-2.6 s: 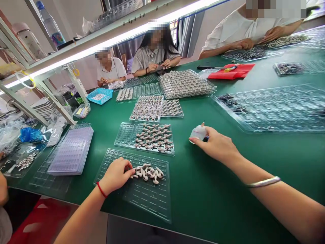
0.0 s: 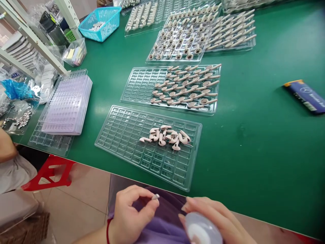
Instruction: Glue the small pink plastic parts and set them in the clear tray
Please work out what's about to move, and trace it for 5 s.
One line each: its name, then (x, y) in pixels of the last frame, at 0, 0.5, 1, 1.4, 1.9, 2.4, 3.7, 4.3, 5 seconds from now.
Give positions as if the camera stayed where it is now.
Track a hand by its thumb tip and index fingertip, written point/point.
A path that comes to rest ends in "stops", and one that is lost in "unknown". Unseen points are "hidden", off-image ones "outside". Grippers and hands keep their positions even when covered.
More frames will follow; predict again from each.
translucent glue bottle: hidden (174, 222) (175, 227) (209, 243) outside outside (181, 227) (180, 224) outside
small pink plastic part: (155, 197) (159, 196) (159, 196) (169, 215) (175, 231) (176, 227) (165, 197) (165, 196) (163, 201)
left hand: (154, 201)/(155, 201) (164, 196)/(160, 202) (163, 197)/(161, 201) (175, 223)/(177, 225) (177, 242)/(186, 241) (176, 234)/(182, 231) (170, 196)/(169, 204) (170, 196)/(171, 201) (161, 205)/(164, 199)

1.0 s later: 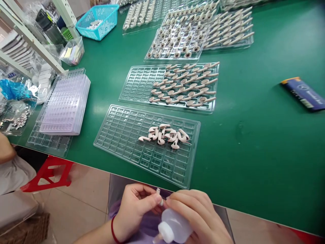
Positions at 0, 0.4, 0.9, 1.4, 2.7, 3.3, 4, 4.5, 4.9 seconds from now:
translucent glue bottle: (175, 226) (209, 241) outside outside (182, 227) (179, 224) (206, 243) outside outside
small pink plastic part: (159, 195) (168, 214) (175, 231) (176, 227) (164, 196) (165, 195) (162, 200) (164, 201) (166, 204)
left hand: (163, 196)/(161, 200) (175, 222)/(177, 224) (177, 242)/(186, 240) (176, 233)/(181, 231) (170, 196)/(169, 203) (170, 195)/(170, 200) (161, 204)/(164, 198) (160, 203)/(166, 201) (161, 205)/(167, 204)
right hand: (177, 208)/(170, 206) (183, 219)/(187, 213) (187, 230)/(195, 228) (188, 227)/(199, 229) (177, 206)/(173, 205) (177, 205)/(173, 203) (186, 210)/(189, 211) (189, 220)/(196, 228) (187, 215)/(195, 222)

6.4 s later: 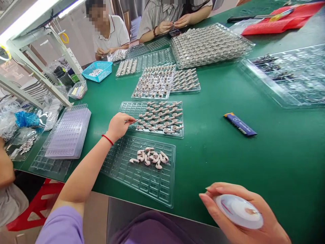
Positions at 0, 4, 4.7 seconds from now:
translucent glue bottle: (239, 211) hidden outside
left hand: (132, 121)/(135, 123) (148, 217)/(152, 214) (157, 214)/(160, 226)

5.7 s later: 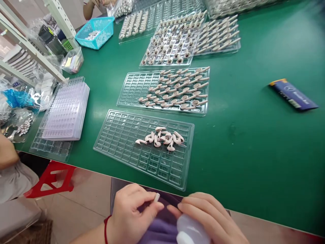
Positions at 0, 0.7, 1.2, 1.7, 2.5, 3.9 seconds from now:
translucent glue bottle: (192, 232) (206, 217) (221, 206) (222, 205) (225, 204) (205, 201)
small pink plastic part: (156, 198) (158, 190) (137, 96) (142, 92) (144, 93) (144, 93)
small pink plastic part: hidden hidden hidden hidden (148, 136) (144, 178)
left hand: (159, 202)/(160, 200) (155, 191)/(159, 190) (135, 96)/(138, 96) (139, 93)/(143, 91) (150, 143)/(145, 138) (144, 183)/(145, 181)
right hand: (179, 212)/(177, 209) (188, 197)/(187, 193) (192, 186)/(199, 182) unknown

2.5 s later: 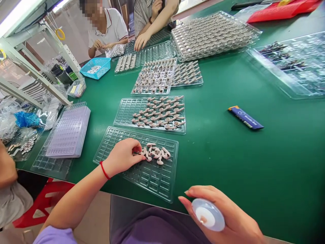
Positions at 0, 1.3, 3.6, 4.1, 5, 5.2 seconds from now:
translucent glue bottle: (208, 215) (195, 216) hidden (171, 236) (169, 235) (206, 232)
small pink plastic part: (143, 153) (141, 194) (154, 215) stops
left hand: (145, 159)/(141, 155) (140, 198)/(142, 196) (159, 216)/(160, 223) (160, 212)/(160, 221) (158, 214)/(160, 221) (156, 218)/(155, 215)
right hand: (184, 199)/(189, 197) (184, 219)/(188, 197) unknown

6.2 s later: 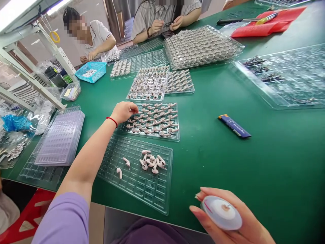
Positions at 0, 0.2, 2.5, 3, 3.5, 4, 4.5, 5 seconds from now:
translucent glue bottle: (221, 212) (222, 213) hidden hidden outside outside outside (213, 240)
small pink plastic part: hidden hidden (138, 210) (138, 210) (148, 228) (151, 228) (149, 226) (142, 215)
left hand: (133, 112)/(137, 115) (132, 112)/(136, 114) (132, 213)/(138, 211) (132, 213)/(137, 210) (154, 236)/(154, 239) (154, 226)/(155, 235) (153, 224)/(154, 233) (146, 219)/(142, 222)

